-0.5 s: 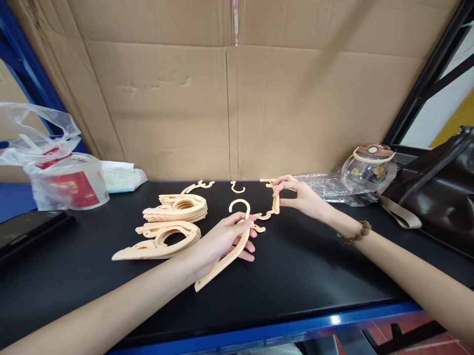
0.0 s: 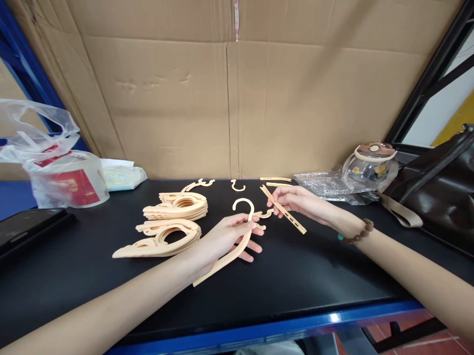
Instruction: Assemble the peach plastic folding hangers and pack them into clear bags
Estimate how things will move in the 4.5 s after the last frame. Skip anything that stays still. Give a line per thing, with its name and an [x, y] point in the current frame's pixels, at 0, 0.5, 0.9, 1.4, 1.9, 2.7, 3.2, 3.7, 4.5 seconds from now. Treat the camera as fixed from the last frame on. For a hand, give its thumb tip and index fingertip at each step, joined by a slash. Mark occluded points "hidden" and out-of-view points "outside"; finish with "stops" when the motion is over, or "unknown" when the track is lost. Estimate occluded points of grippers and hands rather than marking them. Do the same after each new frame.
peach folding hanger body with hook: [240, 246] [240, 242] [244, 243] [247, 249] [248, 250] [251, 248] [253, 248] [256, 252] [252, 246]
peach slotted hanger arm: [284, 210] [271, 222] [272, 226] [275, 228] [274, 227] [278, 223] [279, 224] [282, 227] [278, 227]
left hand: [258, 221]/[262, 220] [256, 213]/[260, 211] [260, 219]/[265, 213] [266, 225]/[272, 222] [273, 235]/[279, 233] [268, 224]/[275, 220] [270, 226]/[277, 217] [273, 234]/[281, 224] [268, 232]/[273, 227]
right hand: [275, 203]/[273, 206] [271, 226]/[273, 229] [272, 231]/[269, 236] [274, 235]/[269, 236] [272, 224]/[269, 230] [277, 229]/[270, 230] [276, 233]/[267, 232] [278, 236]/[276, 239] [272, 233]/[272, 238]

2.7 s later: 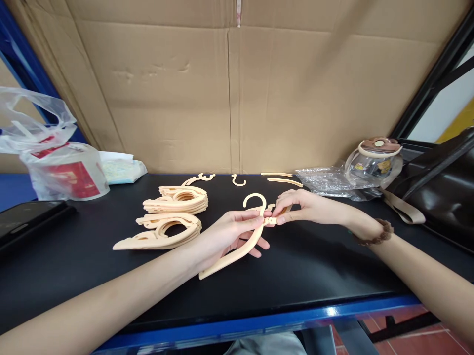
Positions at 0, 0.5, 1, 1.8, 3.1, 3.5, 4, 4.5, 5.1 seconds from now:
peach folding hanger body with hook: [250, 243] [252, 242] [255, 246] [251, 241] [261, 204] [271, 205] [299, 187] [307, 182] [286, 199]
peach slotted hanger arm: [278, 218] [278, 219] [282, 221] [278, 222] [275, 196] [282, 187] hidden hidden hidden
peach notched hanger end piece: [255, 209] [255, 209] [255, 209] [255, 209] [255, 209] [255, 209] [255, 209] [266, 201] [237, 188]
left hand: [268, 218]/[275, 215] [269, 221]/[277, 212] [272, 229]/[281, 219] [268, 227]/[273, 222] [264, 213]/[269, 205] [252, 213]/[263, 214] [254, 199]/[255, 192] [266, 201]/[263, 207] [241, 191]/[232, 202]
right hand: [277, 224]/[270, 225] [276, 227]/[267, 227] [278, 231]/[276, 234] [272, 228]/[272, 233] [273, 197]/[276, 207] [275, 201]/[272, 190] [280, 195]/[271, 191] [290, 188]/[282, 186] [273, 202]/[271, 206]

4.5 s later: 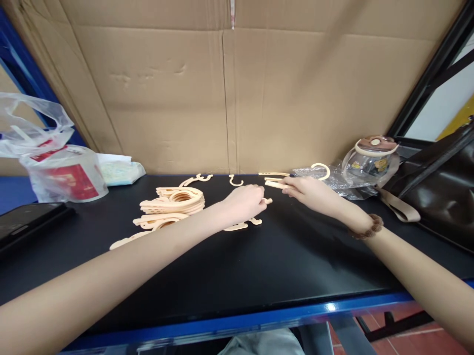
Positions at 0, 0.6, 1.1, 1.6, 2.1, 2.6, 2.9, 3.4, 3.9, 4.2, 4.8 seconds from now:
peach folding hanger body with hook: [302, 181] [280, 198] [272, 204] [269, 211] [279, 209] [277, 213] [275, 209] [267, 205] [266, 208] [262, 208] [258, 207]
peach slotted hanger arm: hidden hidden hidden hidden [323, 206] [320, 203] [312, 196] [306, 211] [301, 226] [288, 220] [272, 212]
peach notched hanger end piece: [261, 201] [231, 188] [233, 200] [234, 216] [239, 223] [240, 222] [232, 213] [207, 190] hidden hidden hidden
left hand: [261, 201]/[259, 207] [235, 191]/[227, 202] [238, 202]/[230, 217] [253, 223]/[230, 229] [249, 227]/[234, 240] [246, 225]/[242, 215] [240, 215]/[238, 210] [221, 202]/[223, 206] [236, 218]/[244, 209] [230, 213]/[241, 217] [222, 209]/[233, 215]
right hand: [285, 188]/[278, 186] [268, 202]/[267, 206] [263, 211]/[262, 214] [260, 221]/[253, 221] [260, 227]/[252, 226] [260, 225]/[250, 225] [259, 218]/[260, 218] [267, 212]/[266, 205] [264, 216]/[266, 192] [265, 213]/[263, 196] [269, 213]/[269, 204]

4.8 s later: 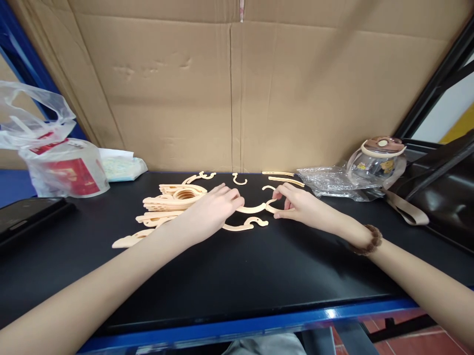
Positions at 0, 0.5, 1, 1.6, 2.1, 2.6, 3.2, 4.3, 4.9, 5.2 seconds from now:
peach slotted hanger arm: [278, 212] [286, 218] [296, 227] [298, 227] [299, 226] [301, 225] [298, 225] [299, 230] stops
peach notched hanger end piece: [246, 225] [252, 224] [267, 213] [341, 206] [332, 230] [326, 231] [324, 232] [324, 240] [326, 243] [326, 246]
left hand: [228, 208]/[238, 214] [250, 228]/[243, 227] [262, 215]/[265, 218] [274, 229]/[284, 221] [313, 232]/[307, 236] [312, 227]/[308, 232] [313, 230]/[308, 232] [315, 235]/[308, 237] [315, 239]/[308, 240] [315, 240]/[308, 242]
right hand: [275, 213]/[275, 203] [273, 209]/[276, 209] [283, 183]/[276, 203] [328, 189]/[334, 203] [328, 233]/[323, 231] [322, 233]/[327, 247] [320, 234]/[329, 248] [321, 243]/[327, 254] [320, 244]/[312, 235] [319, 246]/[310, 234]

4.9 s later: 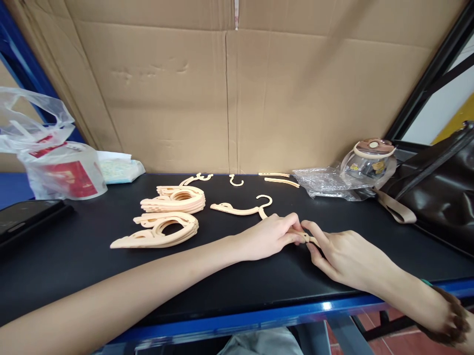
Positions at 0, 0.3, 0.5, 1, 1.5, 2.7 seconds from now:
peach folding hanger body with hook: [258, 209] [259, 210] [257, 209] [264, 212] [267, 221] [288, 254]
peach slotted hanger arm: [290, 232] [290, 232] [289, 231] [295, 231] [293, 234] [308, 252]
peach notched hanger end piece: [224, 207] [224, 207] [224, 207] [227, 211] [223, 212] [241, 250]
peach notched hanger end piece: [314, 241] [314, 243] [315, 242] [329, 235] [332, 230] hidden
left hand: [306, 237]/[300, 239] [306, 239]/[299, 241] [308, 237]/[301, 239] [297, 229]/[304, 234] [246, 227]/[269, 218] [245, 260]/[266, 250]
right hand: [311, 243]/[304, 234] [310, 244]/[302, 233] [306, 243]/[302, 232] [318, 240]/[318, 240] [324, 236]/[328, 225] unknown

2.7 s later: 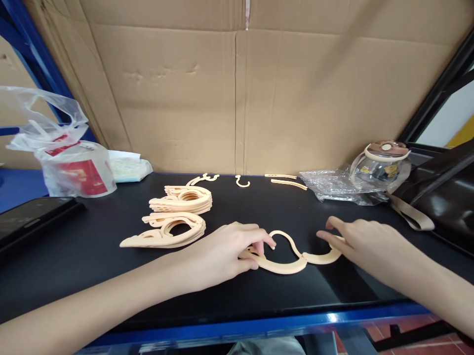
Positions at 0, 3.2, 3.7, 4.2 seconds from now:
peach folding hanger body with hook: [300, 259] hidden [169, 229] [169, 229]

